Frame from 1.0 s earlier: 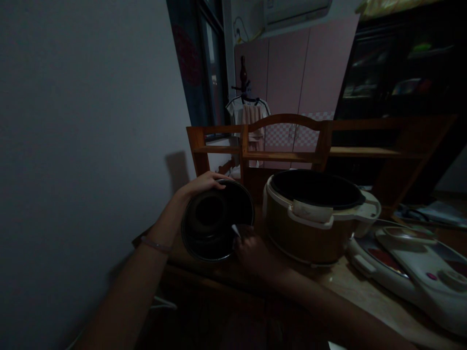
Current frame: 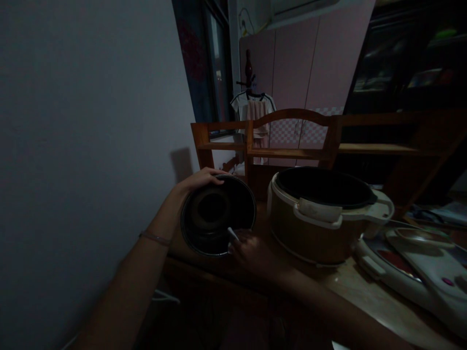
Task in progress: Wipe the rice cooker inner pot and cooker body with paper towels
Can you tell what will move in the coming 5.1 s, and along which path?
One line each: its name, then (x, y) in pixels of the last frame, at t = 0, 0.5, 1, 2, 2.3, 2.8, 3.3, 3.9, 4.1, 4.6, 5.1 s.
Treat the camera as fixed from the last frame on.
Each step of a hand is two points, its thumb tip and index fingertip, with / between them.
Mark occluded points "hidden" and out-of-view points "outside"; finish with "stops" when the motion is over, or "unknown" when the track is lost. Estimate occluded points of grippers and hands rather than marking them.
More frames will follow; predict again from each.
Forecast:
black inner pot: (218, 215) (221, 214) (222, 215) (220, 218) (219, 217) (211, 222) (221, 220) (225, 222) (227, 224) (216, 225) (222, 227)
white paper towel: (233, 236) (217, 246) (238, 240) (216, 249) (229, 243) (214, 258) (210, 252) (209, 250) (209, 251) (201, 261) (220, 255)
left hand: (223, 185)/(232, 177) (228, 185)/(236, 178) (228, 186)/(237, 179) (226, 188)/(236, 179) (224, 186)/(234, 178) (222, 190)/(233, 184) (222, 180)/(221, 160) (197, 228)/(187, 211) (197, 227)/(191, 209) (188, 223)/(183, 199) (199, 218)/(203, 195)
right hand: (231, 248)/(229, 240) (218, 258)/(212, 255) (246, 251)/(233, 242) (221, 264)/(213, 253) (238, 255)/(224, 246) (219, 275)/(209, 263) (218, 269)/(206, 255) (212, 268)/(204, 256) (210, 270)/(202, 254) (205, 273)/(198, 264) (221, 263)/(219, 261)

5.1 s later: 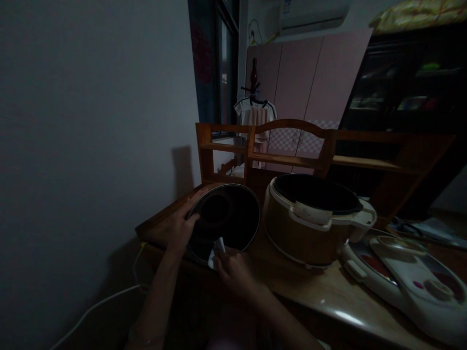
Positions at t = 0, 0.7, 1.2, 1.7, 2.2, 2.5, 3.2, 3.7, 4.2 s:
white paper towel: (217, 251) (201, 244) (217, 248) (237, 241) (241, 237) (236, 244) (231, 246) (228, 246) (226, 247)
left hand: (201, 214)/(205, 192) (198, 216)/(202, 192) (200, 216)/(205, 194) (206, 214)/(214, 193) (209, 214)/(219, 192) (210, 213)/(221, 192) (206, 213)/(214, 191) (203, 212)/(210, 189) (202, 212)/(207, 189)
right hand: (217, 258)/(214, 256) (203, 252)/(195, 246) (217, 260)/(213, 251) (237, 250)/(235, 237) (243, 247)/(237, 232) (237, 252)/(232, 239) (231, 255)/(228, 246) (228, 256)/(225, 253) (226, 257)/(221, 249)

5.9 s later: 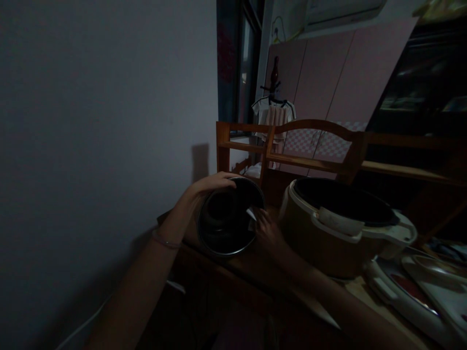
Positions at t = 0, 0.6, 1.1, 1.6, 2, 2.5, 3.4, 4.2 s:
white paper towel: (251, 215) (246, 190) (253, 205) (252, 212) (251, 215) (252, 212) (253, 207) (250, 216)
right hand: (256, 228)/(251, 219) (256, 203)/(246, 190) (258, 216)/(252, 208) (256, 225)/(254, 219) (255, 229)/(253, 222) (255, 223)/(252, 216) (256, 218)/(252, 211) (252, 228)/(249, 222)

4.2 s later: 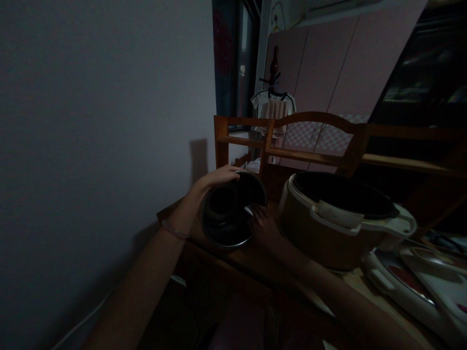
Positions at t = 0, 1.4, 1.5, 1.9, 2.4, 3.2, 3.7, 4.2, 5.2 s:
white paper towel: (249, 211) (228, 236) (226, 236) (223, 237) (221, 237) (226, 237) (224, 238) (225, 237) (228, 233)
left hand: (236, 181)/(250, 177) (237, 183)/(251, 178) (238, 183)/(251, 178) (238, 183)/(251, 179) (237, 183)/(250, 178) (237, 184)/(251, 179) (238, 186)/(253, 180) (236, 184)/(249, 180) (213, 217)/(197, 199)
right hand: (251, 223)/(248, 217) (228, 242)/(228, 246) (227, 242)/(226, 245) (225, 243)/(220, 240) (217, 251)/(215, 236) (210, 256)/(221, 234) (212, 260)/(218, 236) (220, 258)/(220, 241) (232, 247)/(223, 236)

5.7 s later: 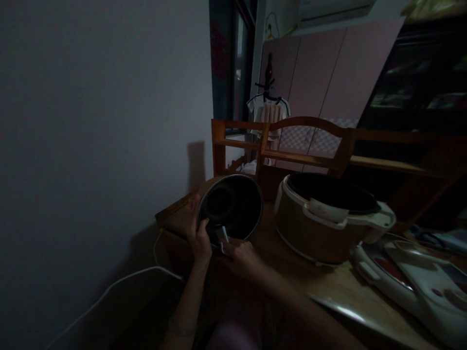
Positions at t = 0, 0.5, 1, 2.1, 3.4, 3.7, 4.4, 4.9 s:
white paper towel: (223, 236) (229, 237) (242, 222) (244, 215) (216, 237) (216, 237) (212, 234) (227, 238)
left hand: (206, 217)/(199, 199) (203, 208)/(203, 187) (214, 197)/(221, 179) (211, 200)/(219, 180) (217, 201)/(223, 182) stops
right hand: (221, 259)/(218, 238) (227, 250)/(226, 247) (251, 214)/(240, 215) (245, 217)/(240, 220) (212, 256)/(214, 230) (211, 255)/(214, 229) (201, 254)/(203, 230) (221, 261)/(221, 235)

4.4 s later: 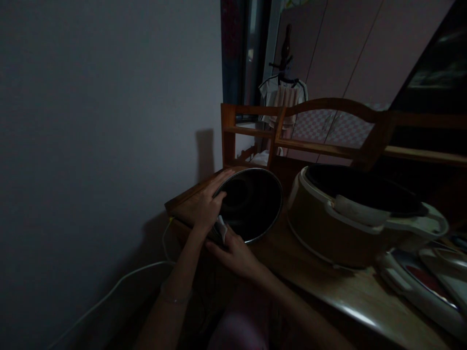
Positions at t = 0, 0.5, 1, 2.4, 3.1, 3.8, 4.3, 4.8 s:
white paper towel: (221, 227) (237, 232) (248, 231) hidden (217, 210) (226, 193) (242, 189) (248, 193)
left hand: (226, 193)/(235, 173) (225, 194)/(233, 174) (226, 188)/(236, 171) (224, 181)/(241, 168) stops
right hand: (209, 248)/(212, 223) (230, 256)/(231, 229) (247, 246)/(245, 224) unknown

